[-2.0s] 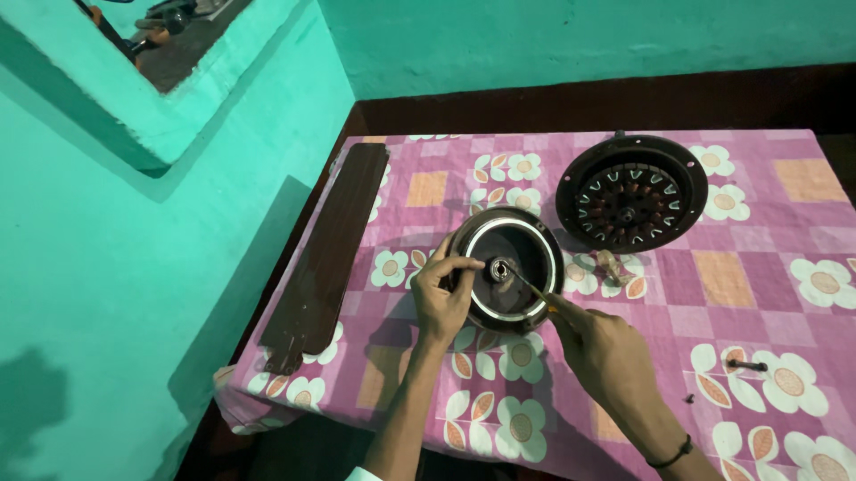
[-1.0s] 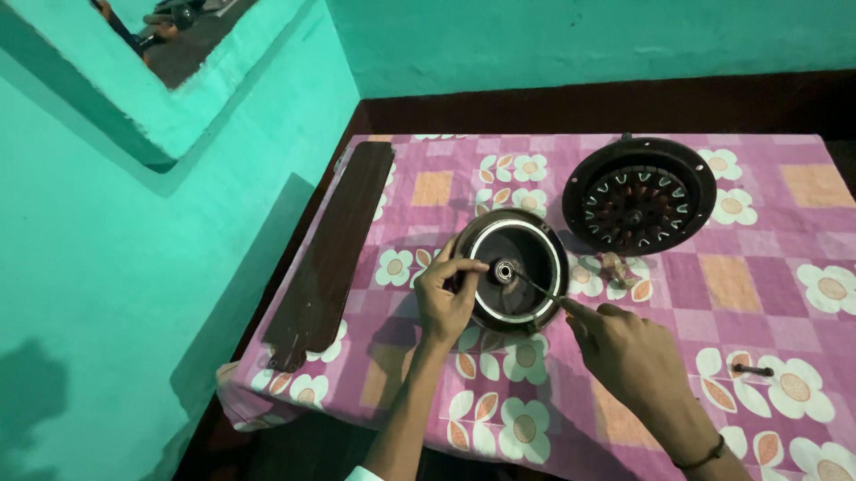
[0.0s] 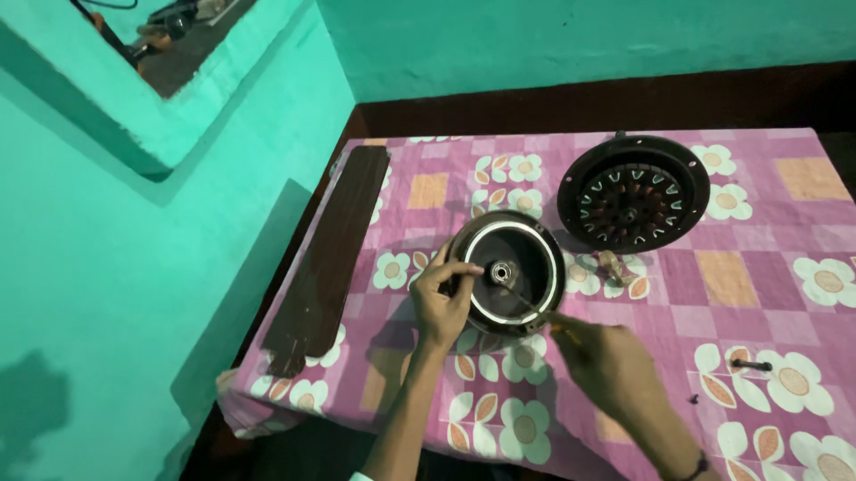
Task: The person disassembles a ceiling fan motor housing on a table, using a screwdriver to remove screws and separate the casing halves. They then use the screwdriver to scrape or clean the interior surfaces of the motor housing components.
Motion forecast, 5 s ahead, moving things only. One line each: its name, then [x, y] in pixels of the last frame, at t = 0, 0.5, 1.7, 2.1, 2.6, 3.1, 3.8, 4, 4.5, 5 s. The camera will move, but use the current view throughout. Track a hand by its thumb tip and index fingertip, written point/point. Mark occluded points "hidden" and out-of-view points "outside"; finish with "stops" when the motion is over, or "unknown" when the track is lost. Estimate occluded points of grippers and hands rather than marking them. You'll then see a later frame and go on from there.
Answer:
yellow-handled screwdriver: [552, 323] [572, 317] [530, 315] [507, 306] [543, 329] [571, 270] [514, 299] [529, 298] [560, 300] [534, 271]
left hand: [472, 268]/[478, 263] [471, 266]/[474, 259] [469, 269]/[470, 262] [466, 268]/[468, 261] [462, 268]/[456, 253] [471, 275]/[465, 256] [471, 271]/[465, 252] [470, 278]/[464, 260] [462, 285]/[454, 269] [457, 283]/[450, 262]
right hand: [552, 328]/[546, 310] [571, 329]/[568, 309] [526, 318]/[509, 288] [521, 315]/[504, 280] [530, 333]/[512, 318] [584, 280]/[585, 280] [521, 312]/[506, 285] [534, 302]/[521, 273] [549, 305]/[556, 298] [547, 261]/[547, 252]

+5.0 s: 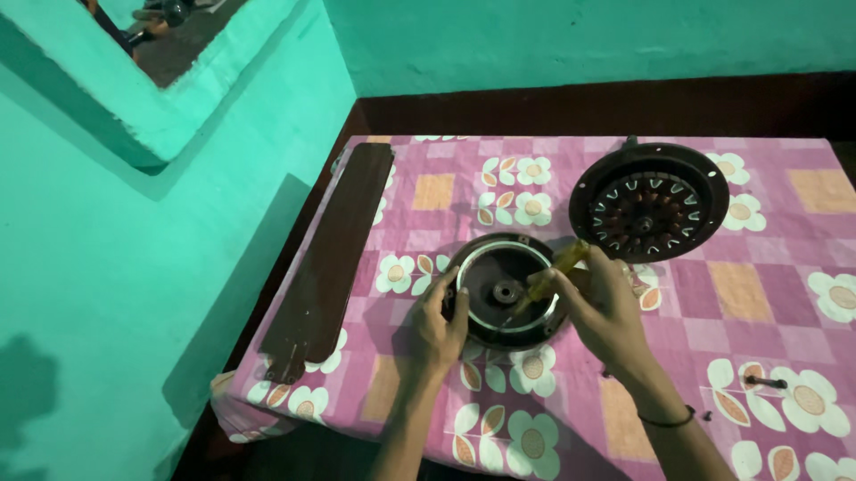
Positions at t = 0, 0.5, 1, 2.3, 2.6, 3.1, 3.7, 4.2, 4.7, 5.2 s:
yellow-handled screwdriver: [546, 282] [570, 277] [609, 276] [575, 205] [535, 183] [508, 204] [455, 234] [441, 297] [520, 291] [542, 299]
left hand: [463, 292]/[456, 269] [460, 289]/[454, 266] [460, 287]/[452, 265] [457, 282]/[449, 262] [453, 279]/[439, 261] [437, 280]/[440, 265] [437, 282]/[439, 266] [433, 284]/[439, 266] [441, 288]/[441, 268] [443, 287]/[443, 267]
right hand: [559, 272]/[559, 262] [570, 265]/[567, 261] [629, 258]/[628, 257] [568, 207]/[574, 186] [534, 174]/[541, 165] [506, 201]/[517, 157] [463, 249]/[460, 228] [442, 303]/[433, 282] [509, 301]/[500, 285] [543, 304]/[537, 296]

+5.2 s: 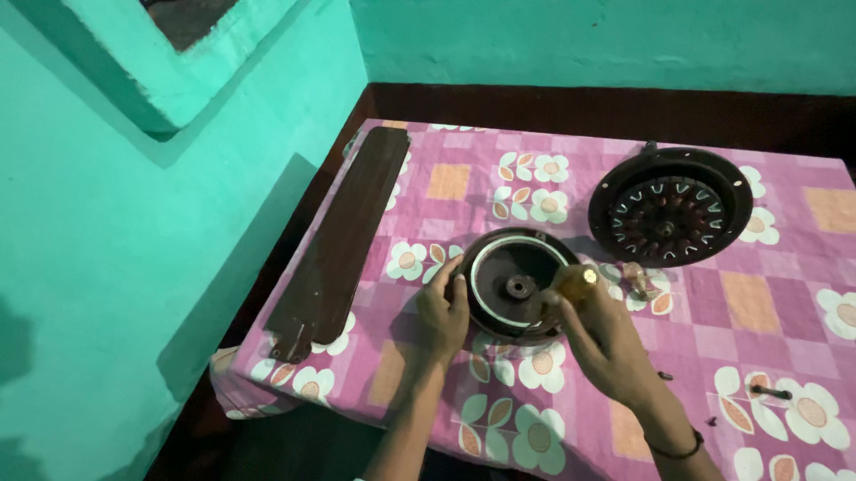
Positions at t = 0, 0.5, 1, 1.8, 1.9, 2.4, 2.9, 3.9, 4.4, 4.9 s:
yellow-handled screwdriver: [564, 294] [753, 268] [844, 207] [851, 151] [852, 153] [852, 139] outside [850, 142] [796, 237] [707, 255]
left hand: [458, 276]/[459, 256] [449, 275]/[452, 256] [449, 275]/[449, 255] [621, 220]/[620, 208] [671, 187]/[668, 171] [687, 167]/[686, 158] [679, 169]/[683, 157] [666, 165]/[674, 149] [661, 160]/[666, 146] [653, 162]/[656, 149]
right hand: [565, 299]/[560, 291] [781, 245]/[770, 239] outside outside outside [841, 132]/outside [843, 132]/outside [843, 125]/outside [745, 246]/[734, 238] [699, 279]/[682, 245]

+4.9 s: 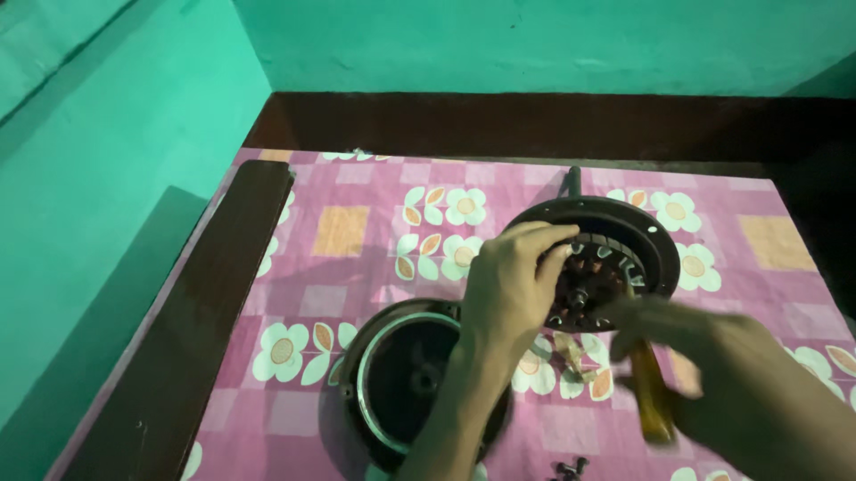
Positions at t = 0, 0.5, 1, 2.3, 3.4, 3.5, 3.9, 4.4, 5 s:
yellow-handled screwdriver: [642, 358] [694, 373] [685, 366] [715, 363] [660, 372] [661, 359] [725, 311] [701, 345] [605, 351]
left hand: [568, 243]/[571, 224] [574, 244]/[579, 226] [575, 241]/[580, 223] [577, 251]/[597, 228] [578, 256]/[591, 232] stops
right hand: [634, 392]/[611, 341] [649, 391]/[656, 374] [634, 381]/[630, 362] [629, 361]/[629, 352] [615, 407]/[613, 383] [632, 407]/[633, 380] [655, 391]/[647, 372] [644, 378]/[624, 347] [574, 352]/[560, 315]

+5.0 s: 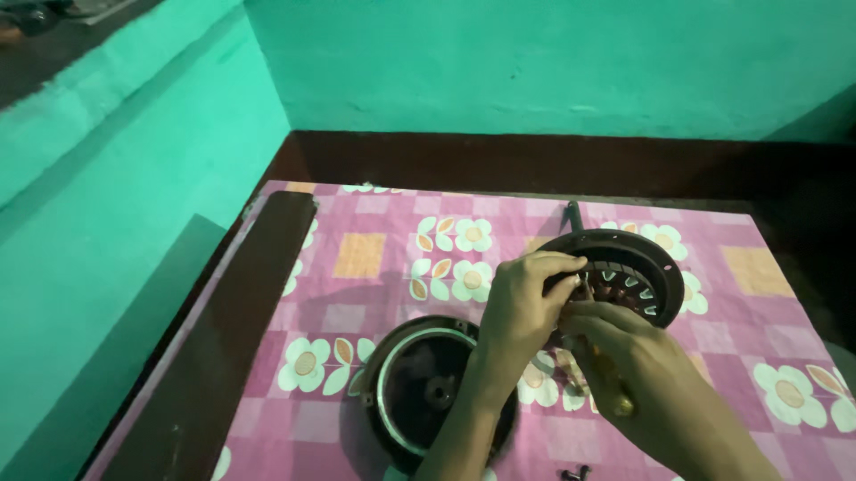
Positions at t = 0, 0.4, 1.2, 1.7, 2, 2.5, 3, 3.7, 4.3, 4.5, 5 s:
yellow-handled screwdriver: [602, 358] [605, 371] [645, 397] [626, 389] [614, 383] [615, 387] [619, 382] [599, 395] [599, 395] [588, 402] [606, 401]
left hand: [577, 273]/[583, 252] [578, 277]/[584, 257] [562, 284]/[597, 263] [564, 287]/[598, 266] [562, 288]/[598, 267] [565, 286]/[594, 267] [561, 289]/[570, 273] [559, 293]/[561, 281] stops
right hand: [575, 359]/[561, 327] [585, 364]/[599, 340] [627, 376]/[644, 374] [601, 366]/[615, 365] [598, 363]/[610, 355] [594, 368]/[610, 357] [597, 368]/[611, 359] [576, 380]/[590, 366] [569, 383]/[585, 365] [570, 381]/[581, 367] [586, 379]/[594, 370]

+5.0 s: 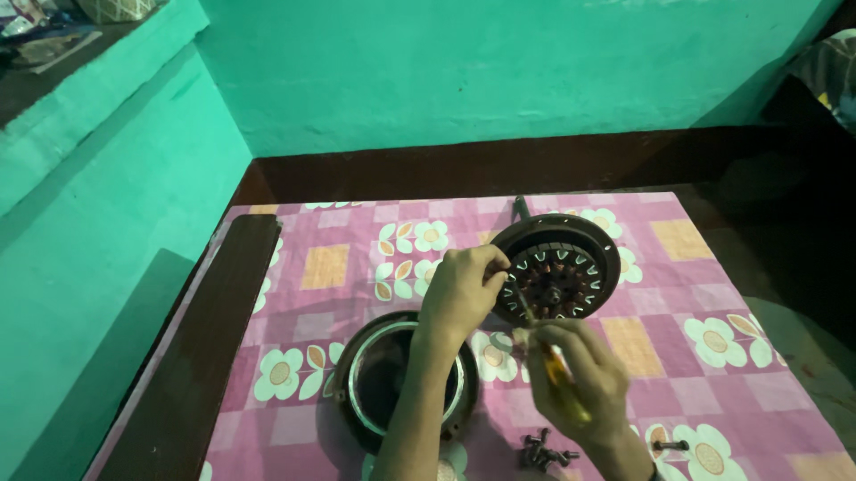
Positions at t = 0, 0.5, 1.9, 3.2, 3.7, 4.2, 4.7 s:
yellow-handled screwdriver: [550, 358] [543, 366] [556, 362] [569, 360] [614, 351] [599, 349] [604, 345]
right hand: [532, 343]/[536, 333] [526, 348]/[529, 340] [536, 353]/[534, 340] [557, 338]/[558, 334] [599, 323]/[595, 325] [588, 327]/[589, 326] [582, 316]/[588, 321]

